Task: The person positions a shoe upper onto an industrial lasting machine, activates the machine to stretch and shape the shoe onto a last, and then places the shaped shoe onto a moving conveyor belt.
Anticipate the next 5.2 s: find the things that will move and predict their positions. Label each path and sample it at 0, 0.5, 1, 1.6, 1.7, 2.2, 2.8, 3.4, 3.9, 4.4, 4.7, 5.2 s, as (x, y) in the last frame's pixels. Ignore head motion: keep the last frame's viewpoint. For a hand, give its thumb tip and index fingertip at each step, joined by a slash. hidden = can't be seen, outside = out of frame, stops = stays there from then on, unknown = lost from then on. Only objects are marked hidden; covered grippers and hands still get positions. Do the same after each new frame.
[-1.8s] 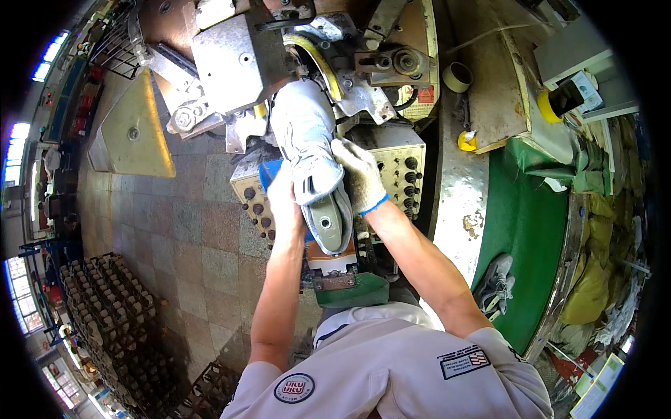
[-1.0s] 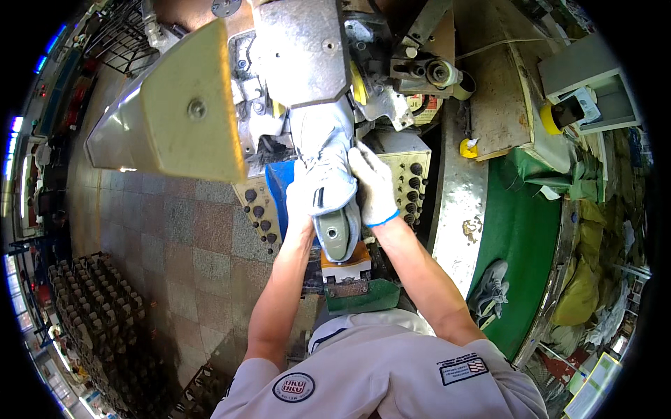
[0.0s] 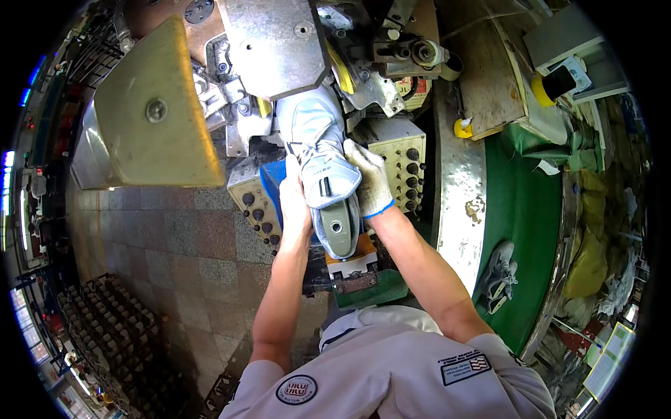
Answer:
light gray laced sneaker on a last: (323, 171) (325, 169) (327, 171) (343, 186) (344, 183) (322, 179) (317, 174) (453, 272) (500, 288) (499, 259) stops
left hand: (285, 160)/(320, 173) (291, 166)/(320, 174) (295, 164)/(320, 169) (334, 201)/(304, 179) (354, 198)/(305, 172) (341, 197)/(304, 176) (338, 194)/(304, 170) (390, 270)/(428, 258) (497, 246)/(494, 224) (409, 224)/(405, 207) (375, 249)/(369, 243) (378, 246)/(373, 240)
right hand: (347, 143)/(333, 146) (346, 151)/(335, 164) (344, 151)/(337, 155) (424, 205)/(408, 204) (431, 215)/(414, 214) (428, 225)/(415, 217) (437, 225)/(426, 216) (509, 227)/(476, 193) (523, 256)/(509, 230) (507, 231)/(507, 231) (504, 222)/(504, 224) (540, 163)/(541, 185)

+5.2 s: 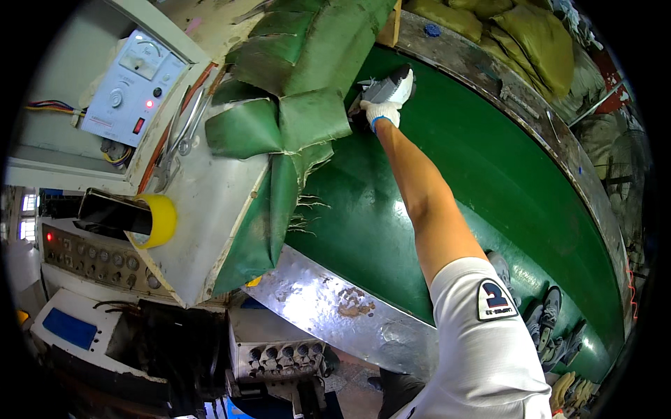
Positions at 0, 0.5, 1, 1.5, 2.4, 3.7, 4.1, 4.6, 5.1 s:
gray sneaker with dark toe on a last: (384, 94) (377, 299) outside outside outside outside outside outside outside
right hand: (361, 102)/(401, 106) (397, 302)/(372, 285) outside outside outside outside outside outside outside

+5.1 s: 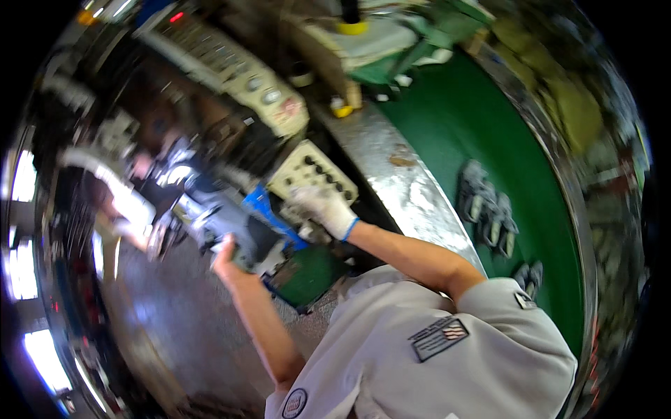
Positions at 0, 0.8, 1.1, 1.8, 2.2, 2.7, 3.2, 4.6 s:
gray sneaker with dark toe on a last: (225, 225) (381, 211) (483, 235) (453, 187) (480, 196) stops
light gray laced sneaker on a last: (386, 93) (386, 93) (386, 93) (386, 93) (387, 100) (390, 118) (287, 201) (215, 222)
left hand: (227, 238)/(233, 231) (361, 181)/(359, 169) (384, 202)/(379, 196) (286, 254)/(279, 249) (299, 244)/(294, 243) (300, 249)/(292, 247) (258, 203)/(263, 202) (221, 230)/(227, 219)
right hand: (298, 194)/(287, 200) (398, 177)/(383, 176) (495, 204)/(489, 205) (457, 148)/(463, 149) (381, 91)/(389, 92) (398, 119)/(393, 117) (305, 185)/(295, 191) (229, 198)/(226, 202)

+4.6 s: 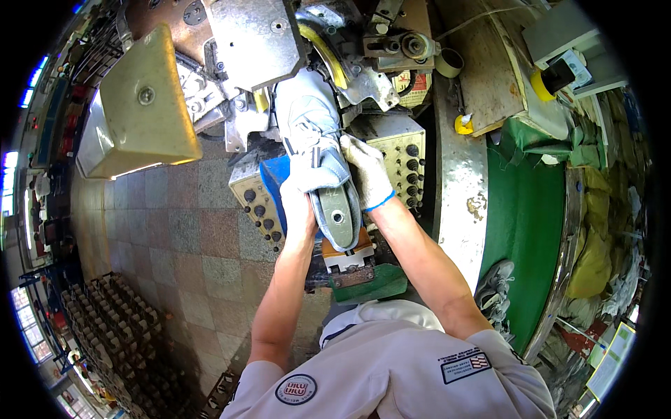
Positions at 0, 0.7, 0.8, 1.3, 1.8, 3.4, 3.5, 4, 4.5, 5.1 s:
light gray laced sneaker on a last: (318, 162) (322, 163) (321, 163) (342, 182) (324, 189) (308, 247) (308, 247) hidden hidden hidden
light gray laced sneaker on a last: hidden hidden hidden hidden hidden (351, 204) (340, 189) (314, 163) stops
left hand: (302, 166)/(315, 157) (308, 164)/(320, 156) (305, 165)/(319, 157) (308, 189)/(293, 171) (310, 185)/(289, 173) (296, 168)/(293, 159) (285, 160)/(279, 147) (283, 168)/(300, 159) (290, 166)/(308, 157) (294, 162)/(311, 156)
right hand: (345, 140)/(331, 138) (345, 140)/(338, 156) (346, 142)/(338, 156) (438, 183)/(422, 179) (488, 183)/(484, 181) (370, 172)/(359, 161) (360, 160)/(349, 150) (337, 139)/(323, 136) (339, 135)/(325, 137) (336, 138)/(327, 142)

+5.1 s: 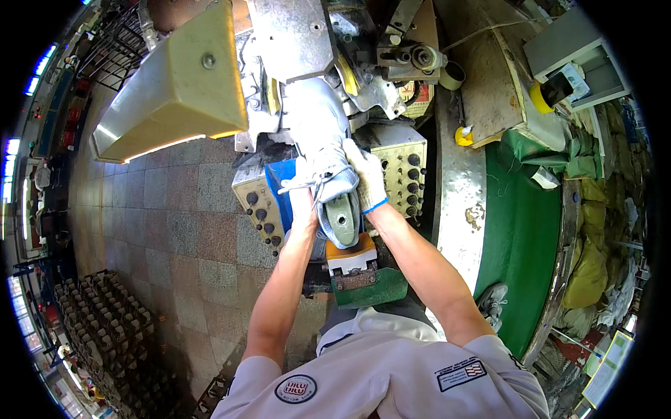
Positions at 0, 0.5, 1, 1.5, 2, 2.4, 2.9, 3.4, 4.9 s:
light gray laced sneaker on a last: hidden hidden (309, 237) (317, 241) (278, 300) (448, 252) (499, 277) (499, 290) (499, 290)
light gray laced sneaker on a last: (544, 178) (544, 178) (544, 178) (544, 178) (544, 178) (544, 178) (544, 178) (544, 178) (373, 204)
left hand: (302, 165)/(318, 159) (298, 190)/(306, 188) (323, 236)/(313, 236) (326, 238)/(313, 232) (263, 296)/(246, 272) (426, 206)/(422, 214) (433, 237)/(427, 229) (379, 236)/(368, 227) (344, 177)/(342, 173)
right hand: (346, 143)/(335, 147) (388, 152)/(370, 153) (446, 231)/(439, 221) (450, 223)/(444, 214) (370, 270)/(366, 222) (473, 211)/(464, 195) (510, 268)/(514, 271) (526, 219)/(525, 227) (420, 189)/(401, 173)

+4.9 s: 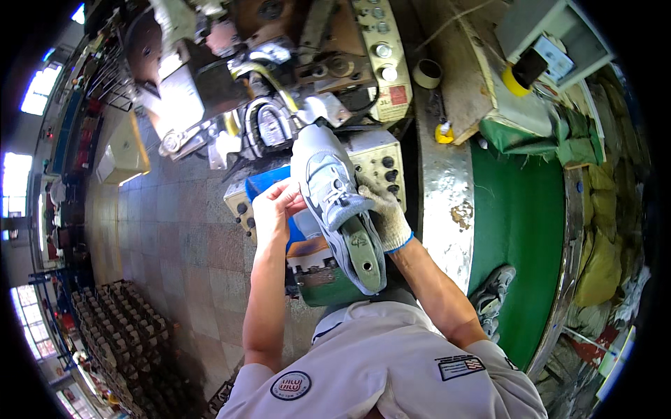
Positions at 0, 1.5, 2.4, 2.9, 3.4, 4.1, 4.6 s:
light gray laced sneaker on a last: hidden hidden hidden (312, 217) (275, 269) (414, 264) (465, 271)
light gray laced sneaker on a last: (338, 207) (284, 175) (291, 178) (285, 177) stops
left hand: (296, 184)/(298, 181) (265, 176)/(283, 175) (267, 180)/(285, 175) (340, 248)/(329, 241) (285, 288)/(276, 272) (382, 178)/(396, 190) (469, 204)/(466, 214)
right hand: (363, 189)/(350, 175) (302, 154)/(294, 153) (328, 153)/(318, 160) (423, 223)/(417, 217) (410, 220)/(401, 209) (432, 239)/(413, 197) (487, 247)/(473, 215)

